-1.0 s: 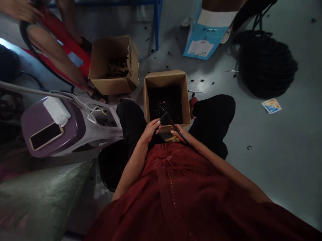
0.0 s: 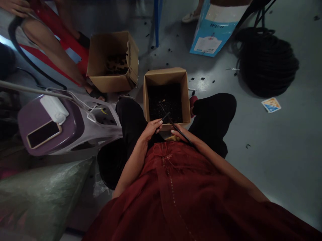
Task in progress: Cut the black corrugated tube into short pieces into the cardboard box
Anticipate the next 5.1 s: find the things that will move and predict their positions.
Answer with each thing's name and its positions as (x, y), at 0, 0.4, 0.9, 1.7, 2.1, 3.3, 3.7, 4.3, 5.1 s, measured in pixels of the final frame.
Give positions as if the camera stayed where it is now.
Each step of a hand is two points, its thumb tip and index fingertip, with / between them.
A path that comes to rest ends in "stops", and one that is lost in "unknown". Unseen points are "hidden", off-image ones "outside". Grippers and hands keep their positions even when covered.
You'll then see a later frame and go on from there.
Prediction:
scissors: (175, 127) (175, 127) (174, 125) (176, 114) (177, 113) (183, 112) (178, 118) (175, 124) (175, 124)
left hand: (163, 121)/(165, 121) (163, 121)/(164, 120) (162, 121)/(163, 120) (165, 125)/(169, 123) (166, 126)/(167, 127) (166, 123)/(167, 120) (160, 117)/(161, 114) (163, 119)/(164, 116) (163, 119)/(164, 117)
right hand: (171, 131)/(170, 126) (172, 131)/(171, 127) (172, 130)/(171, 128) (170, 121)/(172, 118) (170, 121)/(173, 116) (175, 115)/(178, 111) (172, 124)/(175, 122) (171, 130)/(172, 125) (173, 129)/(173, 128)

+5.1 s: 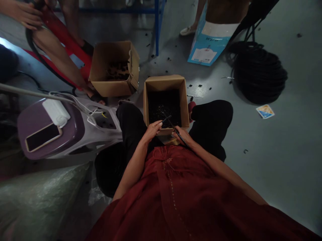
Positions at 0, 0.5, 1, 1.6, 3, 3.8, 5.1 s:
black corrugated tube: (165, 120) (163, 120) (162, 119) (161, 119) (166, 123) (165, 124) (171, 131)
left hand: (163, 123)/(164, 121) (162, 123)/(163, 121) (162, 122)/(162, 120) (161, 121)/(162, 121) (166, 124)/(167, 123) (165, 124)/(166, 123) (172, 135)/(172, 127)

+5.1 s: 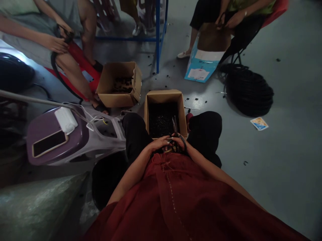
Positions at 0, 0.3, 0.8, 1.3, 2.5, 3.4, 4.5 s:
scissors: (176, 133) (179, 130) (186, 122) (182, 124) (175, 129) (168, 139) (170, 138)
black corrugated tube: (170, 139) (168, 140) (154, 140) (146, 141) (166, 133) (155, 128) (162, 130)
left hand: (171, 143)/(171, 136) (168, 146)/(171, 142) (129, 163)/(132, 160) unknown
right hand: (171, 138)/(173, 136) (174, 134)/(176, 131) (179, 124)/(181, 122) (174, 126)/(176, 123) (169, 135)/(170, 130) (165, 144)/(166, 138) (166, 142)/(167, 138)

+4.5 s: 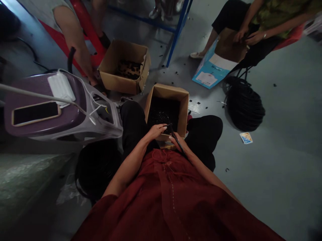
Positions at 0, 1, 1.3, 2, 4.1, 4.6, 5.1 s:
left hand: (167, 128)/(168, 125) (168, 125)/(166, 132) (168, 126)/(167, 132) (169, 126)/(169, 130) (164, 125)/(166, 126) stops

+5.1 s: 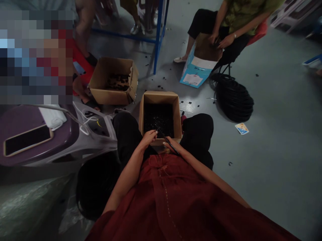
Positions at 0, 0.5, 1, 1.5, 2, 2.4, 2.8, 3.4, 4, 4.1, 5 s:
scissors: (166, 139) (166, 139) (166, 139) (166, 138) (166, 138) (166, 138) (170, 135) stops
black corrugated tube: (157, 131) (158, 131) (159, 131) (158, 131) (158, 131) (157, 131) (158, 132) (161, 135) (163, 137) (164, 137) (167, 133)
left hand: (158, 132)/(159, 134) (158, 132)/(159, 134) (159, 133)/(159, 135) (159, 132)/(159, 135) (158, 132)/(159, 135) (158, 132)/(159, 134) (158, 133)/(160, 133) (158, 138)/(159, 136) (160, 140)/(163, 137) (161, 141)/(164, 138) (165, 137)/(167, 135)
right hand: (164, 144)/(163, 140) (164, 144)/(163, 140) (164, 144)/(163, 140) (165, 143)/(165, 141) (166, 143)/(165, 142) (166, 143)/(166, 142) (167, 139)/(168, 139) (166, 140)/(167, 139) (167, 137)/(168, 138) (168, 137)/(168, 138) unknown

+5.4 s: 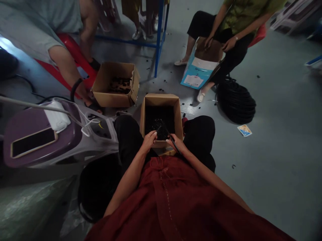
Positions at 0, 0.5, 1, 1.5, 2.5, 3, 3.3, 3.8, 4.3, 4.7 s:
black corrugated tube: (157, 130) (159, 131) (161, 133) (162, 134) (161, 134) (160, 134) (160, 134) (166, 140) (167, 144) (161, 133)
left hand: (157, 132)/(158, 132) (157, 133)/(159, 132) (161, 134)/(162, 134) (161, 136)/(162, 140) (160, 135)/(161, 137) (159, 135)/(160, 137) (160, 137)/(161, 136) (166, 144)/(166, 137) (167, 148)/(168, 148) (160, 136)/(160, 134)
right hand: (167, 141)/(168, 136) (166, 145)/(167, 140) (166, 145)/(167, 141) (166, 145)/(166, 142) (167, 145)/(167, 144) (167, 145)/(167, 144) (168, 142)/(169, 142) (169, 140)/(170, 140) stops

